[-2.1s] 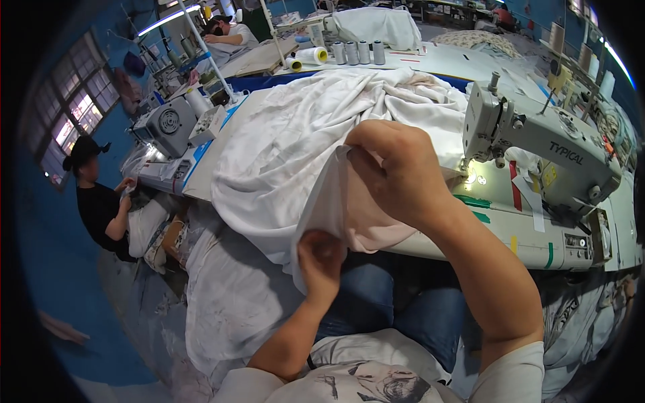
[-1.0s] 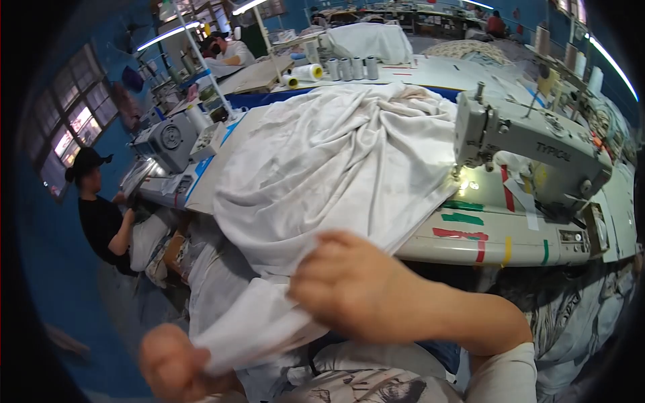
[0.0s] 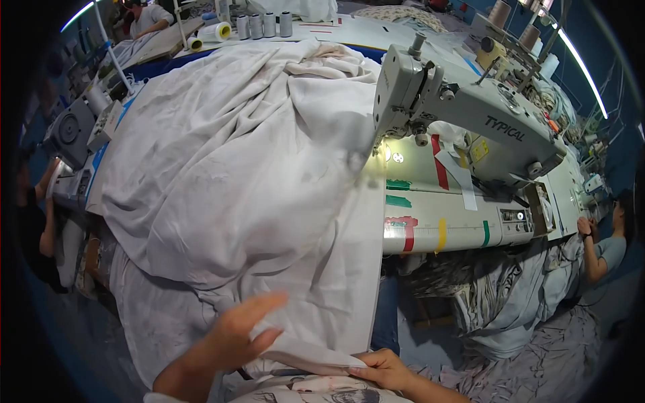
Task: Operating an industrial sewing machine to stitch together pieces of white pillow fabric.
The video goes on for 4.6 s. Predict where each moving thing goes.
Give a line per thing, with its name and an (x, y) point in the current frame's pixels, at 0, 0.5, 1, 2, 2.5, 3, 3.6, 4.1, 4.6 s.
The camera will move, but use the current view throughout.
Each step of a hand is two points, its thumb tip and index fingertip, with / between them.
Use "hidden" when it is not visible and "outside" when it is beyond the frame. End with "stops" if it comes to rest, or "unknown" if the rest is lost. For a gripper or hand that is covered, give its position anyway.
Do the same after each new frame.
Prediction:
large white pillow fabric: (257, 191) (281, 170) (284, 147) (289, 122) (250, 181) (223, 179) (196, 188) (201, 189) (273, 181)
left hand: (280, 338)/(283, 297) (284, 141)/(273, 143) (285, 100)/(278, 102) (292, 63)/(288, 62) (284, 322)/(270, 313) (192, 312)/(197, 314) (192, 327)/(178, 320) (185, 345)/(177, 357) (273, 167)/(259, 158)
right hand: (355, 370)/(343, 367) (360, 348)/(354, 357) (355, 310)/(351, 309) (365, 221)/(355, 211) (354, 235)/(348, 222) (351, 221)/(344, 212) (337, 246)/(332, 225) (282, 305)/(257, 271) (362, 359)/(350, 350)

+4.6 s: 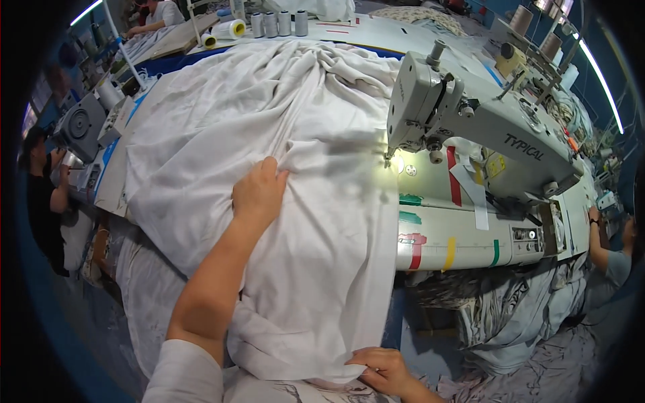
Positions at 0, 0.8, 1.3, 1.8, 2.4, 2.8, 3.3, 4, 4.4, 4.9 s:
large white pillow fabric: (282, 191) (306, 141) (315, 125) (297, 130) (285, 181) (257, 184) (248, 193) (261, 185) (243, 190) (213, 190)
left hand: (284, 175)/(271, 165) (308, 112)/(302, 109) (318, 85)/(315, 81) (313, 90)/(314, 74) (275, 311)/(271, 299) (190, 321)/(195, 320) (217, 340)/(211, 322) (218, 337)/(207, 324) (186, 322)/(178, 325) (145, 306)/(142, 326)
right hand: (358, 372)/(347, 363) (367, 302)/(361, 296) (373, 231)/(368, 232) (362, 268)/(353, 255) (357, 273)/(350, 266) (327, 279)/(323, 258) (311, 322)/(301, 310) (329, 321)/(321, 311) (328, 321)/(322, 312) (266, 316)/(254, 307)

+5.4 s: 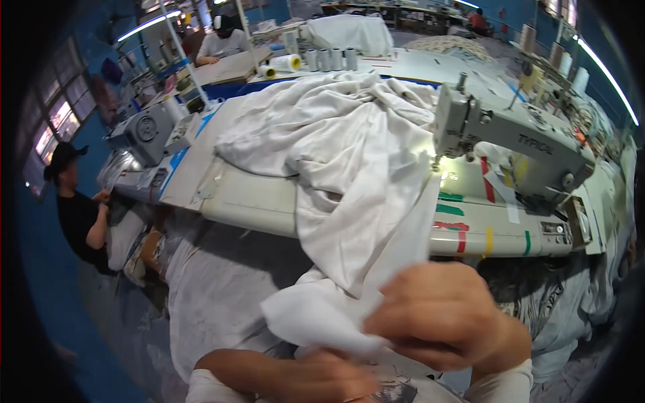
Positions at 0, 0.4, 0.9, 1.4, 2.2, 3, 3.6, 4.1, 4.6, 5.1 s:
large white pillow fabric: (358, 171) (351, 202) (376, 189) (373, 179) (385, 145) (388, 135) (380, 140) (385, 153) (388, 150) (391, 145)
left hand: (348, 393)/(365, 388) (283, 302)/(291, 291) (346, 204)/(331, 174) (358, 172)/(350, 169) (371, 123)/(365, 118) (394, 127)/(387, 107) (423, 198)/(426, 180) (433, 253)/(437, 241) (436, 246)/(442, 230) (434, 232)/(444, 223)
right hand: (386, 338)/(378, 328) (401, 352)/(397, 348) (453, 368)/(446, 367) (421, 346)/(421, 348) (444, 276)/(447, 276) (447, 222)/(442, 215) (444, 240)/(443, 231) (451, 248)/(450, 240) (447, 251)/(448, 242) (445, 252)/(450, 244)

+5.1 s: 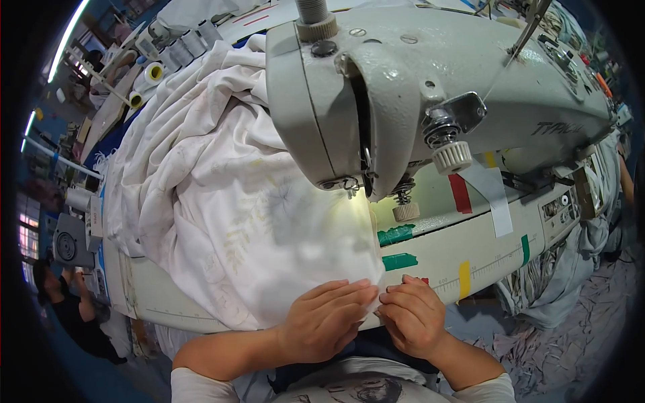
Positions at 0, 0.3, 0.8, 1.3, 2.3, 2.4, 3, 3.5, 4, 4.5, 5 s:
large white pillow fabric: (237, 186) (237, 188) (230, 176) (226, 159) (220, 146) (219, 147) (215, 163) (217, 174) (218, 234) (236, 224) (231, 216)
left hand: (351, 311)/(361, 303) (363, 321)/(370, 303) (358, 322)/(367, 284) (349, 280)/(355, 236) (333, 251)/(343, 217) (328, 250)/(339, 216) (340, 190)/(329, 196) (168, 221)/(163, 198) outside/(265, 399) (173, 223)/(161, 214) (346, 257)/(348, 211)
right hand: (382, 313)/(384, 310) (385, 318)/(388, 310) (376, 312)/(382, 291) (367, 286)/(368, 253) (375, 279)/(381, 246) (377, 278)/(382, 247) (378, 261)/(380, 239) (348, 302)/(339, 285) (307, 372)/(297, 348) (378, 368)/(387, 348) (368, 363)/(364, 338)

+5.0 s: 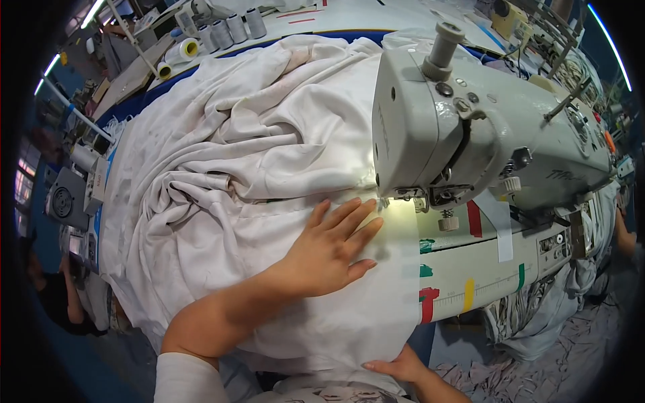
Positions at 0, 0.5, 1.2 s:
large white pillow fabric: (257, 207) (264, 198) (300, 232)
left hand: (367, 263)/(377, 221) (364, 254)/(372, 207) (301, 209)/(297, 174)
right hand: (365, 368)/(363, 344) (375, 379)/(378, 361) (489, 164)/(492, 161)

